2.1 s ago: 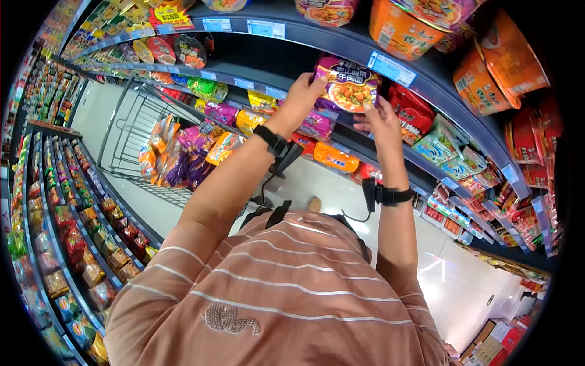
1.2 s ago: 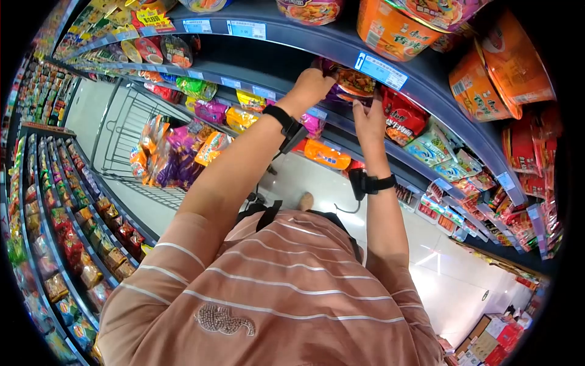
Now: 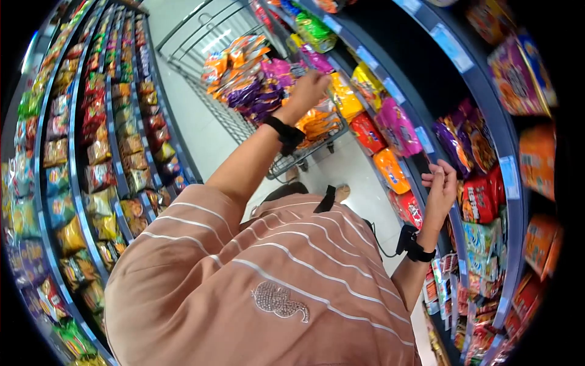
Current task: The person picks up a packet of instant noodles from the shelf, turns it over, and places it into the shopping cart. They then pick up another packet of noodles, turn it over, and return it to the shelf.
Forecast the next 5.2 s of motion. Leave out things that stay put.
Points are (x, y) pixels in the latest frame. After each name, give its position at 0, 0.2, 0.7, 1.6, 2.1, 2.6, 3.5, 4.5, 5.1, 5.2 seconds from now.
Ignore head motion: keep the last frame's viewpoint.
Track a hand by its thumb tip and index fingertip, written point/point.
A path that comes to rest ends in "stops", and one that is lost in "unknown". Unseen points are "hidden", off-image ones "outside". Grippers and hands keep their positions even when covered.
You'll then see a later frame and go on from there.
purple instant noodle packet: (245, 92) (245, 92) (245, 92) (239, 83) (212, 71) (265, 93) (226, 83) (197, 85) stops
left hand: (330, 79)/(325, 80) (249, 79)/(245, 82) (233, 86)/(232, 91) (232, 88)/(230, 90) (198, 78)/(207, 74) (228, 91)/(236, 99) (227, 85)/(248, 82) (203, 78)/(221, 72) stops
right hand: (440, 167)/(439, 160) (400, 146)/(397, 141) (336, 131)/(336, 128) (293, 119)/(294, 116) (266, 85)/(272, 90) (278, 87)/(285, 81) (209, 113)/(213, 92) (183, 136)/(178, 121) (187, 133)/(182, 120) (189, 132)/(183, 120)

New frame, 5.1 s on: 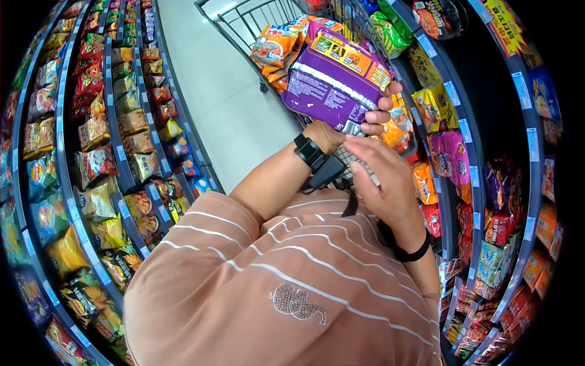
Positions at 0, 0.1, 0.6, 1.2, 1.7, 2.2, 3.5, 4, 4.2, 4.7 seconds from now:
purple instant noodle packet: (337, 82) (338, 82) (340, 84) (336, 85) (324, 78) (323, 77) (367, 87) (444, 136) (481, 166) (509, 196)
left hand: (361, 77)/(399, 89) (362, 78)/(399, 90) (365, 82)/(399, 94) (362, 83)/(392, 91) (351, 72)/(384, 76) (353, 67)/(385, 69) (400, 80)/(430, 90) (459, 117)/(461, 132) (495, 149)/(488, 155) (524, 186)/(522, 175)
right hand: (357, 166)/(353, 145) (358, 164)/(356, 145) (372, 157)/(372, 137) (384, 150)/(383, 137) (362, 134)/(359, 135) (370, 131)/(363, 133) (412, 143)/(406, 145) (485, 176)/(471, 161) (499, 197)/(494, 180) (521, 218)/(519, 211)

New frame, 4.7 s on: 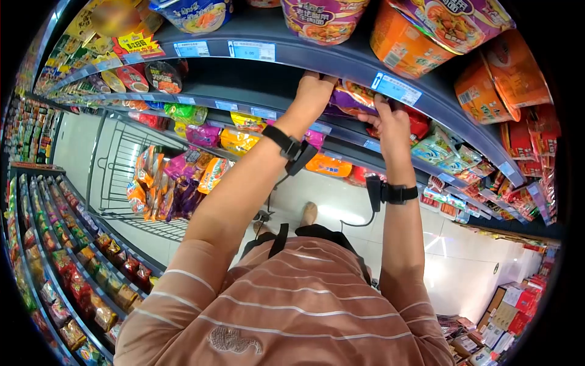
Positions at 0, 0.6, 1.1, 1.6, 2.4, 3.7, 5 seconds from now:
purple instant noodle packet: (353, 96) (358, 98) (351, 91) (315, 99) stops
purple instant noodle packet: (168, 196) (168, 196) (168, 196) (168, 196) (174, 197) (157, 218) (165, 219)
left hand: (337, 69)/(331, 63) (350, 73)/(338, 57) (325, 78)/(312, 67) (166, 189)/(165, 189) (171, 209)/(169, 211) (140, 237)/(137, 226) (147, 217)/(161, 209)
right hand: (379, 95)/(375, 91) (376, 89)/(382, 85) (381, 99)/(386, 97) (261, 177)/(260, 174) (190, 214)/(193, 211) (158, 211)/(165, 210) (145, 241)/(145, 221)

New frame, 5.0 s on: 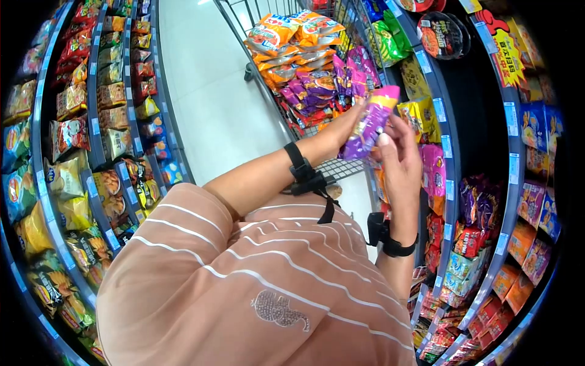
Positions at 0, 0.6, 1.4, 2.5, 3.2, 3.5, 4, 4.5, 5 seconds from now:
purple instant noodle packet: (370, 124) (327, 92) (333, 87) (332, 81) (340, 85) (343, 86) (345, 91) (349, 94) (344, 93)
left hand: (363, 99)/(385, 118) (346, 85)/(382, 104) (357, 77)/(392, 94) (361, 68)/(394, 78) (367, 71)/(396, 75) (370, 73)/(401, 78) (376, 80)/(406, 86) (379, 83)/(410, 92) (381, 86)/(399, 105)
right hand: (381, 137)/(390, 117) (329, 163)/(328, 142) (359, 155)/(359, 140) (371, 130)/(365, 133) (394, 131)/(386, 133) (394, 135)/(387, 135) (394, 142)/(390, 143) (396, 147)/(392, 147) (392, 145)/(387, 146)

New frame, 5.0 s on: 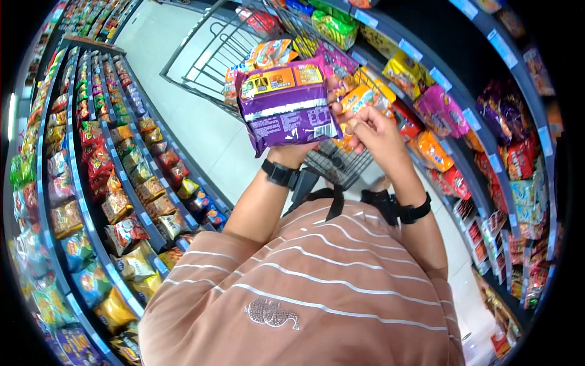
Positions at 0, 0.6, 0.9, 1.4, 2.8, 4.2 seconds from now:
purple instant noodle packet: (288, 106) (339, 107) (388, 117) (468, 143) (528, 125) (529, 127)
left hand: (300, 82)/(331, 83) (329, 87)/(329, 95) (357, 90)/(347, 90) (453, 123)/(449, 122) (537, 100)/(530, 82) (534, 112)/(529, 97)
right hand: (352, 121)/(351, 124) (385, 109)/(356, 96) (422, 119)/(406, 108) (481, 149)/(471, 130) (533, 130)/(533, 126) (536, 125)/(536, 121)

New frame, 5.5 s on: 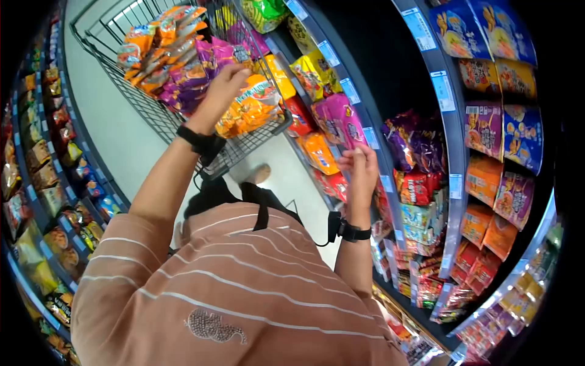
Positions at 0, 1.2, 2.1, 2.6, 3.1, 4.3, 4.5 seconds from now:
left hand: (247, 71)/(247, 70) (441, 158)/(448, 130) (451, 130)/(456, 110) (459, 127)/(461, 113) (459, 120)/(461, 108) (456, 119)/(456, 100) (450, 114)/(445, 102)
right hand: (359, 149)/(356, 145) (411, 160)/(400, 152) (413, 127)/(418, 124) (412, 126)/(428, 123) (410, 140)/(419, 126) (423, 133)/(422, 129) (419, 131)/(422, 127)

